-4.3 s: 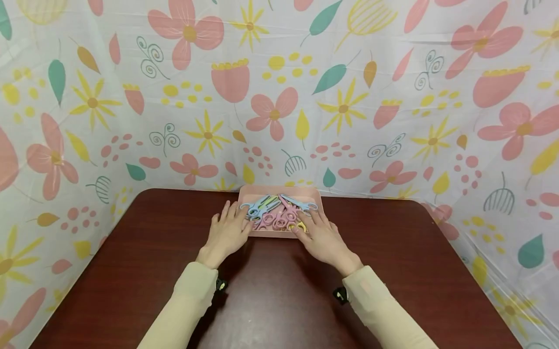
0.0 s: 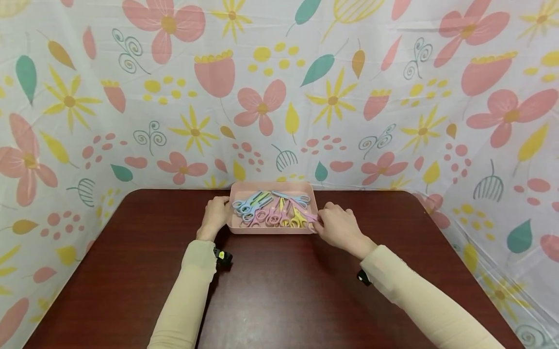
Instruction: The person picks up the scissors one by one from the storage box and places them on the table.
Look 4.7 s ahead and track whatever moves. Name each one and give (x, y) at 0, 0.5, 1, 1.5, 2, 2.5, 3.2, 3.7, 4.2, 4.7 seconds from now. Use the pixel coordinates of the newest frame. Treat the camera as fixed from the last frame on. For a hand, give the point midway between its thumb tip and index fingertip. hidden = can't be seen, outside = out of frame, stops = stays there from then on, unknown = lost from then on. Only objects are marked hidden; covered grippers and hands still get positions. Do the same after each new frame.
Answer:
pink scissors: (307, 214) (326, 233) (342, 244) (358, 249) (369, 254) (380, 258) (383, 263) stops
right hand: (328, 226) (343, 245) (360, 256) (375, 262) (387, 267) (398, 272) (400, 277) (400, 278) (399, 269) (375, 246)

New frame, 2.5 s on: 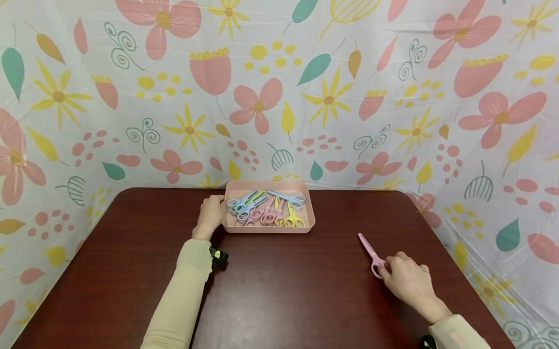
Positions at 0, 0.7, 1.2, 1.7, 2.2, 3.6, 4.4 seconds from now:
right hand: (391, 270) (393, 276) (393, 276) (393, 267) (369, 245) (307, 197) (307, 202)

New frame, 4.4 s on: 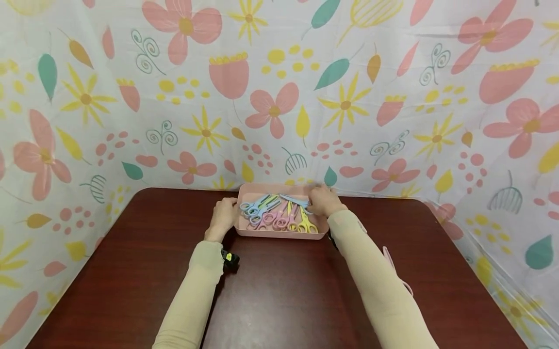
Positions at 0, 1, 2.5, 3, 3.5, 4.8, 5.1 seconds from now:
light blue scissors: (300, 202) (301, 201) (309, 197) (316, 205) (332, 217) (368, 248) (367, 259)
right hand: (320, 208) (319, 208) (329, 204) (336, 213) (354, 225) (388, 263) (387, 272)

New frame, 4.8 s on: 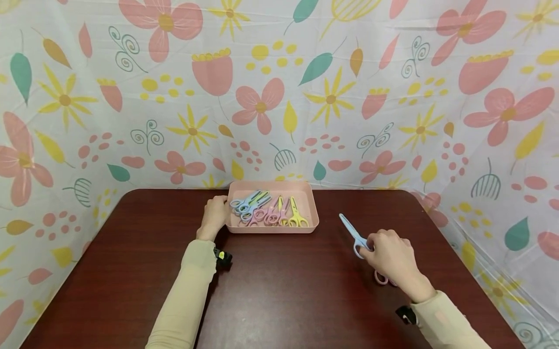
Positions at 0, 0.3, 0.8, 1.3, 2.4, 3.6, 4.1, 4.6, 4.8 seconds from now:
pink scissors: (381, 270) (381, 270) (381, 270) (381, 270) (372, 253) (379, 260) (378, 258) (376, 265) (376, 265)
light blue scissors: (357, 238) (356, 248) (353, 256) (349, 260) (349, 260) (337, 262) stops
right hand: (377, 252) (376, 261) (376, 269) (372, 275) (370, 278) (398, 267) (396, 265) (375, 246) (358, 239)

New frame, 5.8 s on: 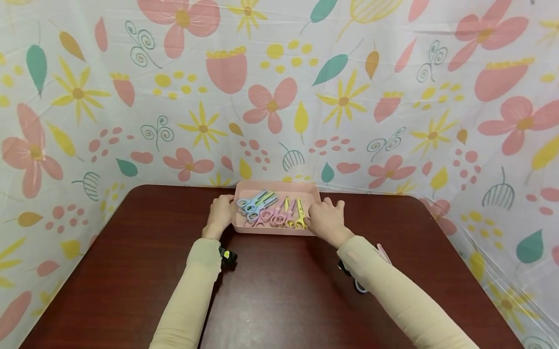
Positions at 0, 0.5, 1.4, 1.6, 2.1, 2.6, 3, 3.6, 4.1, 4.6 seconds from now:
yellow scissors: (301, 216) (300, 213) (299, 208) (299, 208) (300, 209) (305, 206) (313, 205) (324, 212) (334, 226) (346, 249)
right hand: (320, 222) (312, 221) (310, 219) (310, 220) (314, 221) (321, 219) (328, 216) (337, 223) (348, 239) (359, 263)

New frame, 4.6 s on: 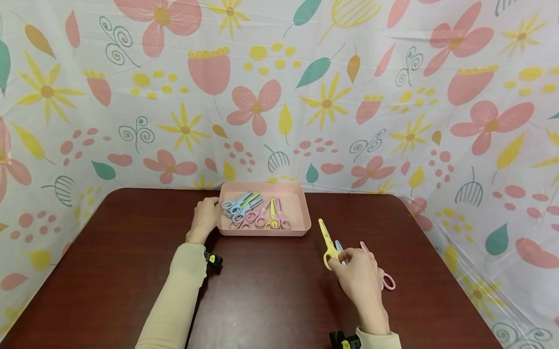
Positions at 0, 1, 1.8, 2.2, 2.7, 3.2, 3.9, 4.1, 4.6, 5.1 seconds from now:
yellow scissors: (330, 248) (326, 267) (322, 268) (322, 268) (319, 273) stops
right hand: (343, 261) (336, 281) (334, 283) (334, 282) (336, 269) (320, 240) (295, 227) (292, 224) stops

